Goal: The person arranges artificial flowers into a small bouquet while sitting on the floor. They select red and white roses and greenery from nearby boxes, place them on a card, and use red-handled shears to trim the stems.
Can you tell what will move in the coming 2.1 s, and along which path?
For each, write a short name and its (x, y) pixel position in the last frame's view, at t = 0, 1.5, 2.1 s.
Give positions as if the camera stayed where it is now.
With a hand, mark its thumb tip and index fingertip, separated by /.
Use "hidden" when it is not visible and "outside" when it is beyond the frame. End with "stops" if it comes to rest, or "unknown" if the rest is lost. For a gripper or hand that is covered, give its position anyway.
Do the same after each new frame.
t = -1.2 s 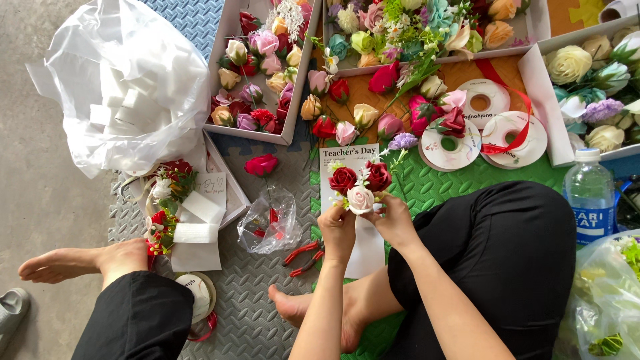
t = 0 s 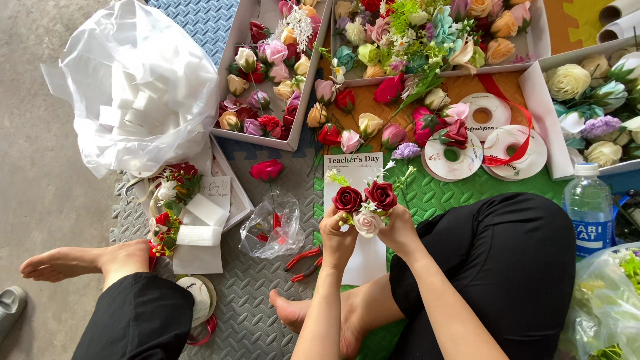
small bouquet of red and white roses: (365, 208) (358, 181) (362, 184)
right hand: (374, 221)/(371, 204) (360, 215)/(362, 199) (363, 213)/(366, 198)

